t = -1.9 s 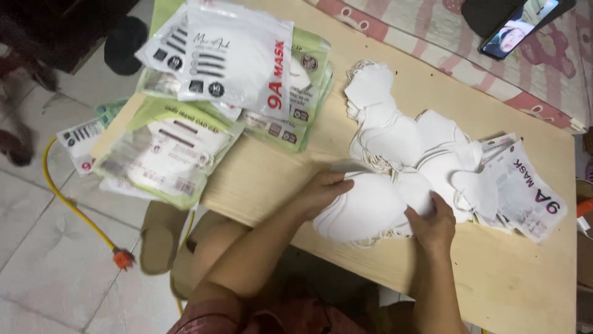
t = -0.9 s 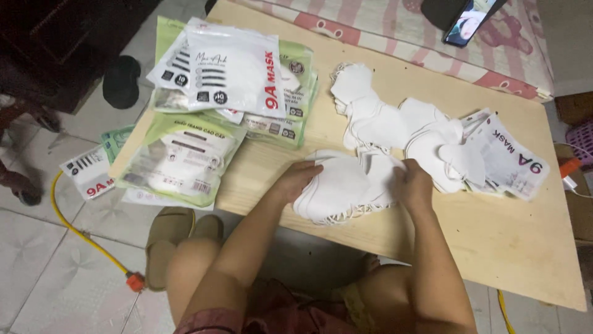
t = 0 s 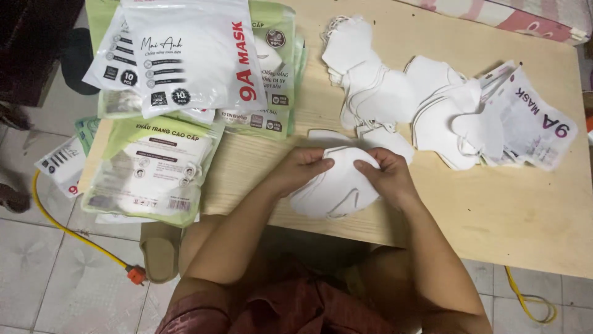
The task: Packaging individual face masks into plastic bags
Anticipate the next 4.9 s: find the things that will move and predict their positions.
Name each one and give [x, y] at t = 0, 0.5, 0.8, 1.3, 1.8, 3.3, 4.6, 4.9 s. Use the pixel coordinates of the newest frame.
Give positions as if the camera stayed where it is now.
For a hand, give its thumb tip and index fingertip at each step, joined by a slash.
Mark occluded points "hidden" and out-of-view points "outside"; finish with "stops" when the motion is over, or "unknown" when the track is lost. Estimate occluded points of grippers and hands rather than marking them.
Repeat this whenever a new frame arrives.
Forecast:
white face mask: [389, 145] [384, 153] [385, 152] [393, 156] [354, 171] [334, 179] hidden hidden
white face mask: hidden hidden hidden hidden hidden [381, 154] [338, 181] [337, 181]
left hand: [333, 162]/[340, 160] [323, 154]/[330, 151] [324, 155]/[329, 153] [323, 155]/[327, 156] [326, 152]/[331, 151] [327, 165]/[337, 158] [329, 157]/[333, 162] [327, 158]/[330, 160]
right hand: [356, 164]/[360, 161] [382, 159]/[402, 136] [383, 161]/[411, 131] [411, 142]/[419, 136] [375, 155]/[380, 152] [387, 154]/[401, 137] [382, 158]/[401, 138] [381, 161]/[404, 141]

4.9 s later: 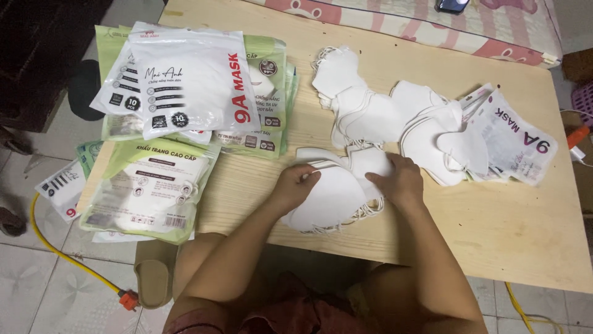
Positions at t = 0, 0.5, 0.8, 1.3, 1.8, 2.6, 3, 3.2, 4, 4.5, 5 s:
white face mask: [370, 169] [369, 170] [382, 164] [340, 185] [330, 189] [329, 191] [328, 192] [327, 192] hidden hidden hidden
white face mask: hidden hidden hidden hidden [377, 162] [369, 168] [369, 172] [380, 171] [331, 191] stops
left hand: [318, 174]/[321, 176] [319, 170]/[321, 166] [312, 164]/[319, 164] [312, 165]/[321, 163] [316, 166]/[323, 169] [313, 165]/[318, 170] [313, 167]/[317, 173] [313, 167]/[317, 175] [320, 167]/[325, 171] stops
right hand: [369, 176]/[390, 157] [368, 174]/[384, 159] [397, 162]/[420, 141] [356, 181]/[365, 158] [346, 176]/[355, 158] [371, 177]/[384, 162] [370, 177]/[380, 166] [394, 166]/[399, 158] [343, 187]/[349, 157] [378, 175]/[393, 156] [378, 176]/[391, 161]

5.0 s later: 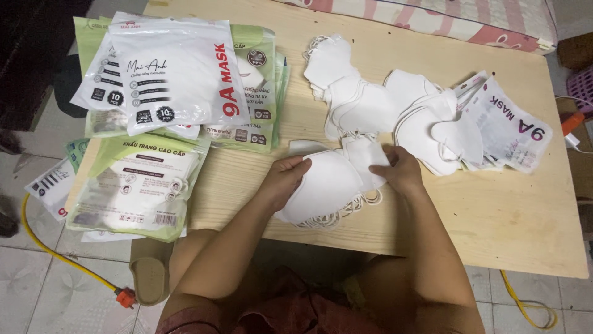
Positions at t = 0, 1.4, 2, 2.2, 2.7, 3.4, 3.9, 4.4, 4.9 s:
stack of white face masks: [320, 188] [319, 187] [318, 189] [320, 187] [319, 175] [319, 178] [317, 174] [313, 172] [322, 173]
white face mask: [366, 161] [336, 178] [336, 176] [326, 181] [320, 168] [321, 171] [319, 169] [316, 166] [324, 170]
pile of white face masks: [421, 137] [421, 137] [421, 137] [421, 137] [421, 137] [421, 137] [388, 162] [383, 153] [383, 153]
left hand: [312, 159]/[316, 163] [304, 156]/[311, 157] [309, 157]/[315, 160] [311, 157]/[316, 161] [294, 143]/[298, 145] [297, 146]/[303, 148] [296, 142]/[298, 146] [287, 138]/[288, 145] [301, 146]/[304, 149]
right hand: [372, 168]/[385, 152] [352, 168]/[358, 159] [368, 158]/[368, 155] [354, 165]/[354, 161] [360, 172]/[372, 153] [351, 177]/[356, 167] [405, 151]/[416, 138] [335, 181]/[342, 163] [404, 160]/[428, 138]

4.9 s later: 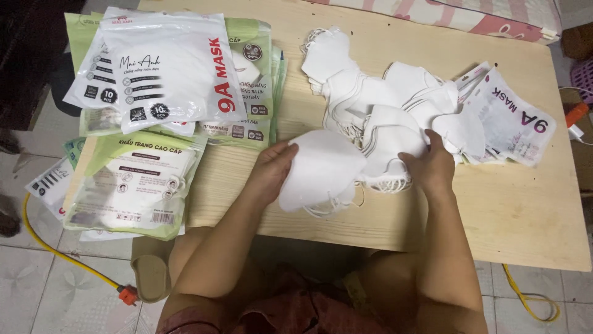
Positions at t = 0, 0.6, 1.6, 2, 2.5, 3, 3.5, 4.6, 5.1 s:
stack of white face masks: [320, 170] [315, 175] [320, 177] [316, 178] [316, 179] [313, 177] [321, 182] [317, 179] [315, 180]
white face mask: [394, 144] [394, 148] [320, 176] [316, 177] [317, 178] [313, 176] hidden hidden hidden
white face mask: hidden hidden [385, 152] [383, 153] [381, 156] [388, 164] [323, 179] [319, 178] [316, 179]
left hand: [298, 143]/[301, 146] [305, 154]/[312, 156] [309, 154]/[313, 156] [309, 156]/[312, 155] [306, 156]/[310, 156] [306, 156]/[311, 154] [306, 153]/[313, 158] [309, 160]/[314, 158] [307, 157]/[309, 148]
right hand: [403, 156]/[427, 132] [417, 142]/[430, 138] [390, 142]/[414, 125] [389, 155]/[417, 132] [402, 147]/[414, 136] [422, 152]/[431, 143] [349, 160]/[354, 155] [360, 156]/[364, 147] [389, 156]/[416, 135]

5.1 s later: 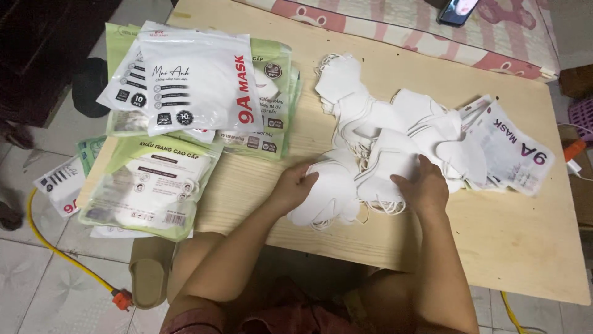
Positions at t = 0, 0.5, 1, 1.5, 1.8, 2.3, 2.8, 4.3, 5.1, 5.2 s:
pile of white face masks: [387, 169] [387, 169] [387, 169] [406, 165] [428, 152] [456, 164] stops
white face mask: [388, 173] [388, 175] [333, 199] [329, 193] [325, 187] [326, 182] [325, 181] hidden hidden hidden
small bunch of white face masks: [347, 204] [347, 204] [347, 204] [347, 204] [347, 204] [366, 195] [385, 168] [430, 178] stops
white face mask: hidden hidden hidden hidden hidden hidden hidden [345, 189] [334, 193] [332, 193]
white face mask: hidden hidden hidden hidden hidden hidden hidden [395, 162] [386, 170] [384, 170]
left hand: [317, 170]/[319, 162] [315, 176]/[323, 171] [324, 180]/[327, 179] [318, 171]/[321, 173] [309, 164]/[309, 168] [303, 156]/[307, 156] [303, 156]/[305, 157] [318, 170]/[325, 179] stops
right hand: [394, 176]/[421, 157] [414, 164]/[421, 160] [351, 182]/[353, 176] [372, 188]/[398, 151] [391, 177]/[410, 150] [360, 185]/[370, 157] [379, 165]/[387, 157] [369, 175]/[373, 173] [392, 179]/[415, 156] [392, 178]/[412, 157]

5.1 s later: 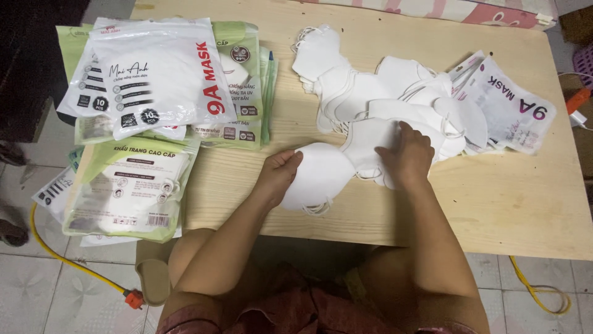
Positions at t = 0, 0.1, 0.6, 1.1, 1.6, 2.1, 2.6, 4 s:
white face mask: [372, 144] [372, 144] [385, 126] [327, 170] [319, 177] [317, 174] [315, 173] hidden
white face mask: hidden hidden hidden [374, 136] [374, 136] [371, 146] [391, 126] [321, 172]
right hand: [380, 152]/[402, 125] [381, 151]/[400, 127] [417, 128]/[422, 126] [347, 157]/[349, 156] [343, 156]/[347, 153] [376, 151]/[396, 129] [418, 125]/[425, 124] [400, 148]/[431, 121]

